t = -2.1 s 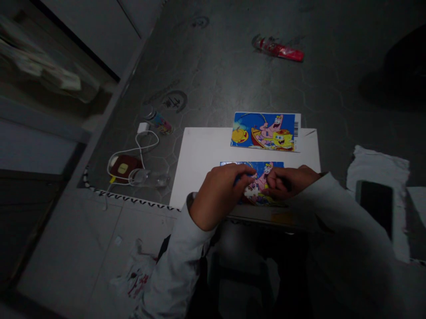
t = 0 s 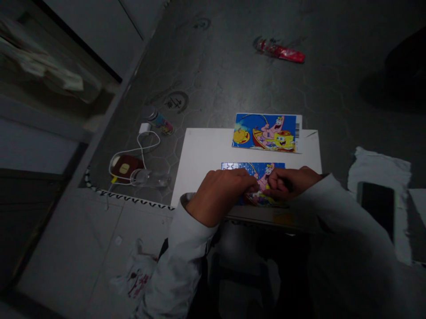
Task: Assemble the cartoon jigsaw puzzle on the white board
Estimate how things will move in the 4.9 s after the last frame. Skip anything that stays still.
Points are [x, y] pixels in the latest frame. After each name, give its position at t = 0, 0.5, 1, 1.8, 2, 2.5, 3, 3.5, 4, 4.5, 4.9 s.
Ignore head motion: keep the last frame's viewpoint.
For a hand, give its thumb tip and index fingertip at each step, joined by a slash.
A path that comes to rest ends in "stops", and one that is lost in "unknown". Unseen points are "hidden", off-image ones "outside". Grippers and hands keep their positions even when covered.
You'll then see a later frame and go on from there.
small pink jigsaw piece: [256, 189] [259, 189] [259, 186] [258, 184] [253, 182] [249, 183] [250, 184] [255, 186] [257, 187] [253, 183] [250, 176]
left hand: [242, 186]/[251, 188] [249, 188]/[254, 187] [254, 182]/[254, 185] [254, 183]/[255, 185] [249, 176]/[252, 178] [245, 182]/[248, 181] [245, 188]/[251, 182] [245, 183]/[256, 186] [248, 183]/[256, 187] [247, 180]/[254, 182] [243, 174]/[250, 176]

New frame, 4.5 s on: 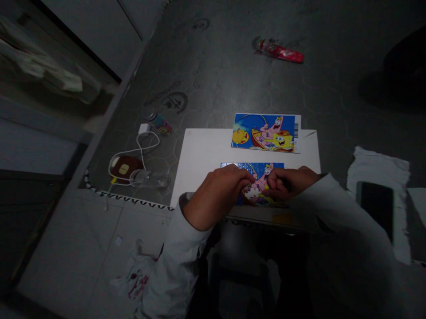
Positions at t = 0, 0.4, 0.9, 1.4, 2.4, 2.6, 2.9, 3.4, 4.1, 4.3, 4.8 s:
left hand: [246, 180]/[253, 182] [242, 175]/[249, 176] [248, 182]/[250, 182] [237, 193]/[242, 186] [240, 195]/[243, 183] [248, 195]/[248, 182] [251, 184]/[252, 185] [244, 179]/[252, 175] [251, 184]/[258, 184] [252, 184]/[257, 185] [249, 187]/[250, 189]
right hand: [262, 190]/[273, 189] [259, 190]/[269, 189] [262, 174]/[262, 174] [256, 187]/[256, 189] [258, 182]/[257, 182] unknown

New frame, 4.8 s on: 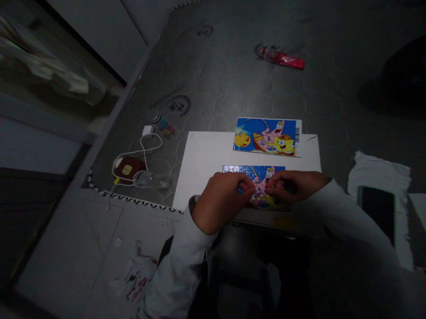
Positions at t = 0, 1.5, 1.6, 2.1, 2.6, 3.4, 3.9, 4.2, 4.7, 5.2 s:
small pink and red jigsaw piece: hidden [213, 198] [218, 197] [247, 188] [252, 192] [252, 193] [255, 193] [255, 192] [255, 192] hidden
small pink patterned jigsaw piece: hidden [213, 179] [213, 179] [213, 179] [213, 179] [213, 179] [213, 179] [213, 179] [220, 182] [249, 192]
left hand: [250, 190]/[252, 192] [208, 200]/[209, 198] [207, 200]/[210, 200] [242, 188]/[248, 189] [250, 191]/[255, 194] [249, 195]/[250, 186] [251, 192]/[244, 187] [210, 168]/[209, 166] [217, 181]/[218, 181] [246, 190]/[247, 190]
right hand: [266, 189]/[267, 189] [263, 181]/[270, 186] stops

